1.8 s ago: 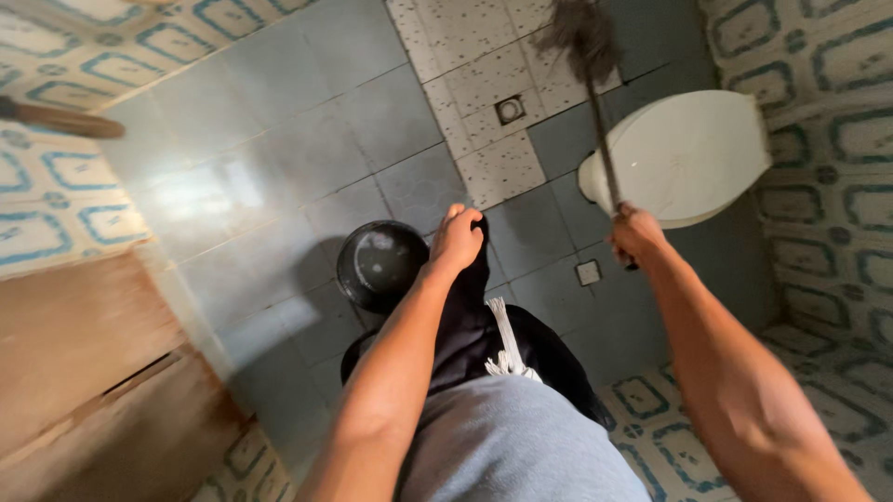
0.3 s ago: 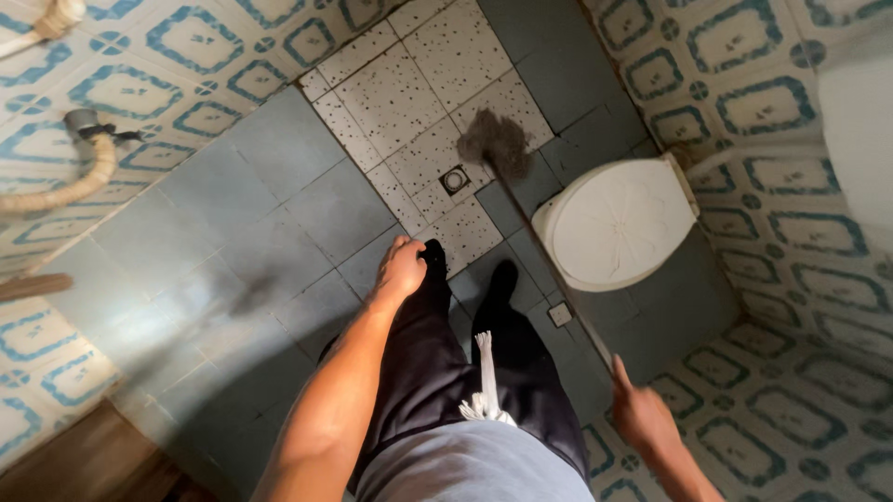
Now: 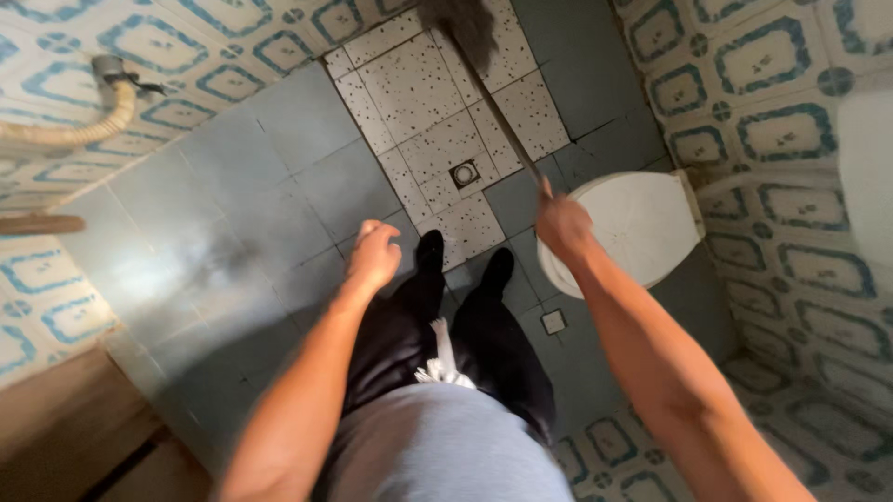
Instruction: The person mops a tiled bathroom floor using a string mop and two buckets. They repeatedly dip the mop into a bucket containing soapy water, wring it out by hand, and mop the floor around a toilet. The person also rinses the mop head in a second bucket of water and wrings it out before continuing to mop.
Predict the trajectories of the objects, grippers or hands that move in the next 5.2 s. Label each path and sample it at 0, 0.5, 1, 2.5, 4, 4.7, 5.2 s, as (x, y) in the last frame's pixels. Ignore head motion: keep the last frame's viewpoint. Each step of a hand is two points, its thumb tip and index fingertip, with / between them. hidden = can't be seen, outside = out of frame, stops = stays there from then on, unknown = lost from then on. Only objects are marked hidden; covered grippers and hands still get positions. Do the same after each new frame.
string mop with long handle: (501, 116) (556, 252) (545, 88) (537, 229) (619, 208) (499, 270) (658, 197)
left hand: (398, 248)/(399, 236) (465, 225)/(459, 213) (431, 234)/(428, 216) (467, 244)/(472, 231) (409, 251)/(410, 236) (493, 322)/(483, 314) (417, 276)/(419, 262)
right hand: (559, 216)/(555, 184) (626, 412)/(626, 371) (568, 168)/(563, 169) (510, 347)/(521, 329) (657, 198)/(650, 221) (433, 377)/(436, 369) (675, 222)/(663, 235)

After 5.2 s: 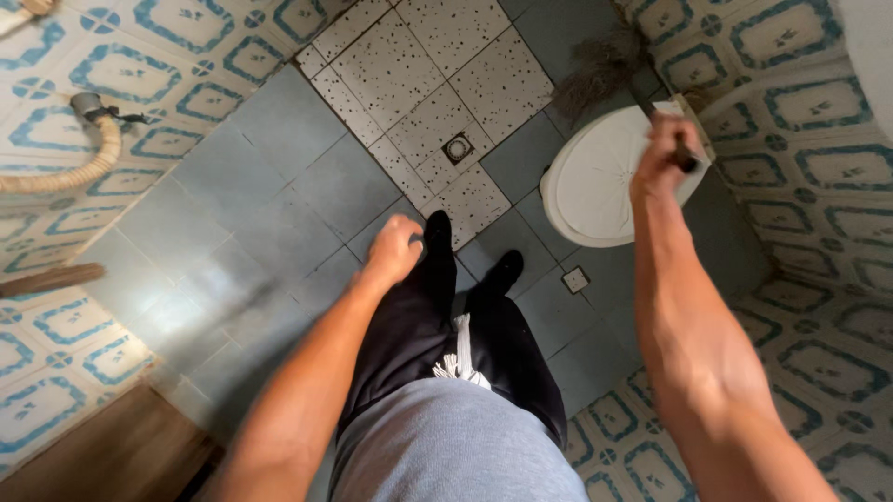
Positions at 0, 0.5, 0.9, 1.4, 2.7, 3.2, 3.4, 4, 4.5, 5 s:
string mop with long handle: (647, 107) (522, 212) (494, 141) (572, 201) (531, 49) (658, 168) (607, 105) (649, 190) (570, 66) (662, 167)
left hand: (418, 245)/(417, 232) (431, 250)/(430, 241) (416, 239)/(414, 228) (467, 229)/(465, 211) (462, 220)/(453, 203) (558, 243)/(544, 228) (573, 240)/(557, 222) (552, 268)/(536, 253) (537, 264)/(519, 251) (557, 259)/(540, 244)
right hand: (670, 130)/(660, 146) (565, 267)/(563, 277) (482, 237)/(491, 233) (625, 260)/(631, 279) (566, 101)/(564, 106) (720, 210)/(726, 230) (654, 141)/(663, 155) (720, 238)/(714, 245) (600, 94)/(598, 100) (720, 182)/(714, 195)

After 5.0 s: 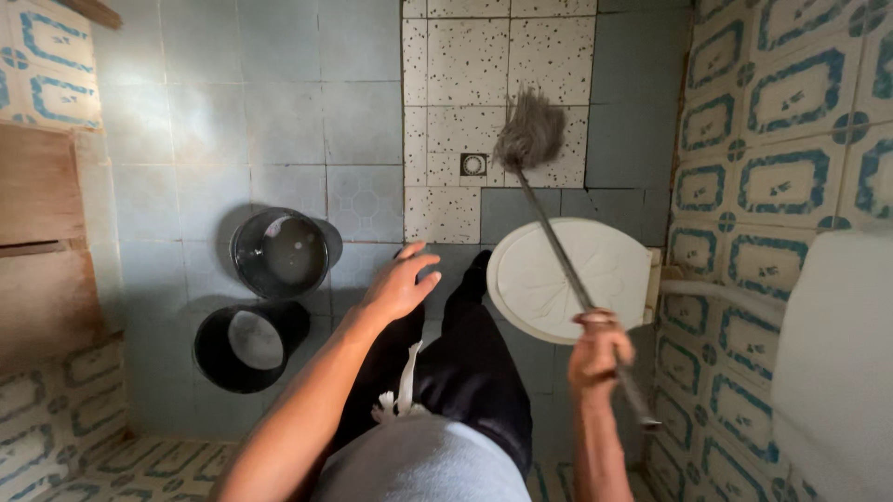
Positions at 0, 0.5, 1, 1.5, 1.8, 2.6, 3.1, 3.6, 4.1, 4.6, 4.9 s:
string mop with long handle: (568, 268) (559, 115) (564, 268) (483, 210) (467, 234) outside outside (590, 30) outside outside (589, 51)
left hand: (435, 276)/(435, 257) (417, 267)/(416, 246) (452, 253)/(455, 235) (364, 112)/(376, 103) (317, 55)/(330, 49) (521, 67)/(541, 69) outside (481, 91)/(487, 92) outside (595, 27)/(590, 16) (482, 98)/(484, 104)
right hand: (600, 314)/(588, 321) (580, 181)/(570, 189) (589, 318)/(576, 329) (498, 315)/(497, 318) (443, 413)/(431, 375) (517, 94)/(501, 84) outside (513, 6)/outside outside outside outside

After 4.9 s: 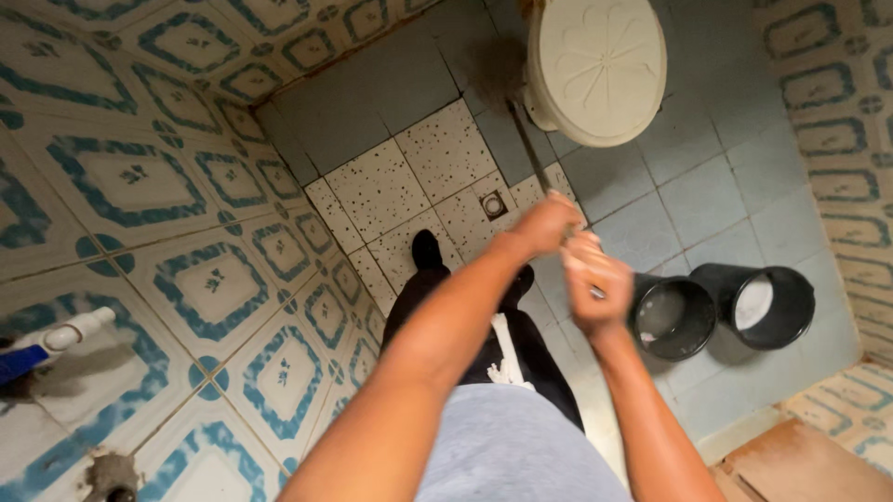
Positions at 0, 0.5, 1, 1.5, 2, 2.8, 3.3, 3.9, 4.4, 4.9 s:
string mop with long handle: (540, 173) (528, 249) (475, 246) (685, 192) (503, 277) (512, 144) (487, 31) (669, 77) (706, 150) (831, 131)
left hand: (568, 235)/(571, 231) (581, 300)/(573, 291) (537, 254)/(531, 257) (703, 207)/(698, 199) (535, 267)/(529, 271) (590, 295)/(575, 296) (735, 240)/(711, 244) (760, 234)/(743, 237) (814, 246)/(797, 249) (854, 235)/(838, 238)
right hand: (570, 259)/(574, 275) (665, 324)/(654, 357) (581, 287)/(598, 300) (830, 230)/(848, 239) (645, 332)/(633, 314) (618, 68)/(576, 74) outside (746, 30)/(710, 29) (788, 119)/(753, 114) (890, 116)/(874, 115)

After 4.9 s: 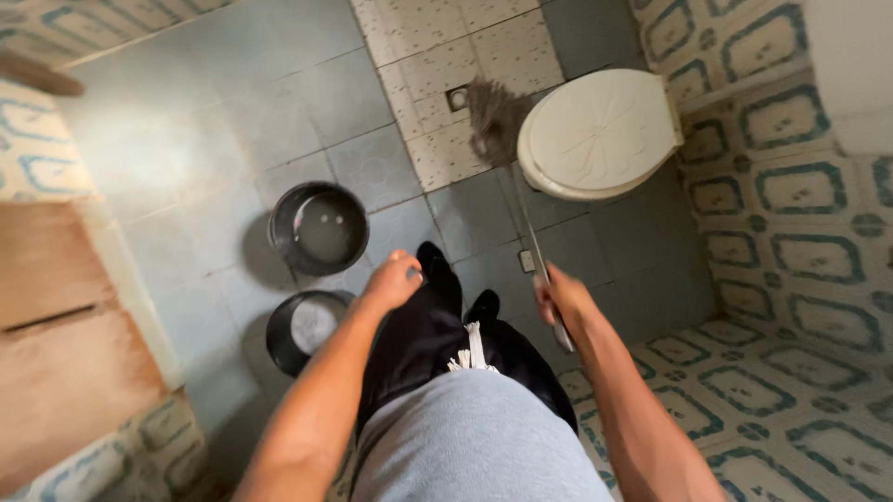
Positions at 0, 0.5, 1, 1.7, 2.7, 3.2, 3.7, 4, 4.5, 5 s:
string mop with long handle: (529, 230) (529, 251) (493, 189) (474, 152) (438, 182) (462, 187) (480, 141) (467, 158) (509, 100) (555, 93)
left hand: (418, 277)/(416, 266) (446, 303)/(444, 287) (395, 257)/(397, 242) (343, 250)/(346, 238) (337, 218)/(339, 206) (347, 217)/(348, 204) (300, 247)/(299, 236) (318, 235)/(318, 226) (342, 204)/(340, 196) (458, 142)/(453, 132)
right hand: (538, 274)/(537, 277) (553, 335)/(561, 310) (477, 240)/(488, 231) (451, 190)/(452, 189) (433, 218)/(430, 222) (452, 246)/(443, 251) (471, 194)/(462, 200) (469, 222)/(461, 237) (522, 160)/(524, 163) (593, 184)/(599, 148)

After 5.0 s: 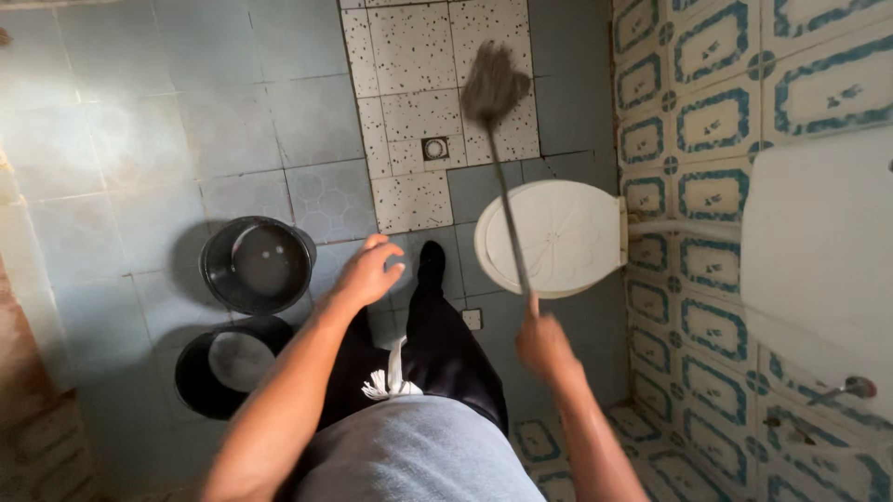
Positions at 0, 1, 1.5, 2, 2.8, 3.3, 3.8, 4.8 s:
string mop with long handle: (509, 220) (504, 205) (551, 106) (478, 141) (331, 324) (346, 385) (394, 455) (306, 476)
left hand: (398, 267)/(396, 253) (368, 282)/(363, 269) (339, 298)/(332, 286) (345, 303)/(341, 288) (395, 362)/(390, 365) (334, 360)/(334, 358) (364, 432)/(366, 430) (225, 467)/(230, 457)
right hand: (524, 320)/(537, 286) (554, 304)/(551, 295) (561, 170)/(562, 169) (507, 215)/(507, 208) (439, 476)/(450, 460) (458, 490)/(475, 492) (406, 481)/(420, 474) (269, 476)/(274, 459)

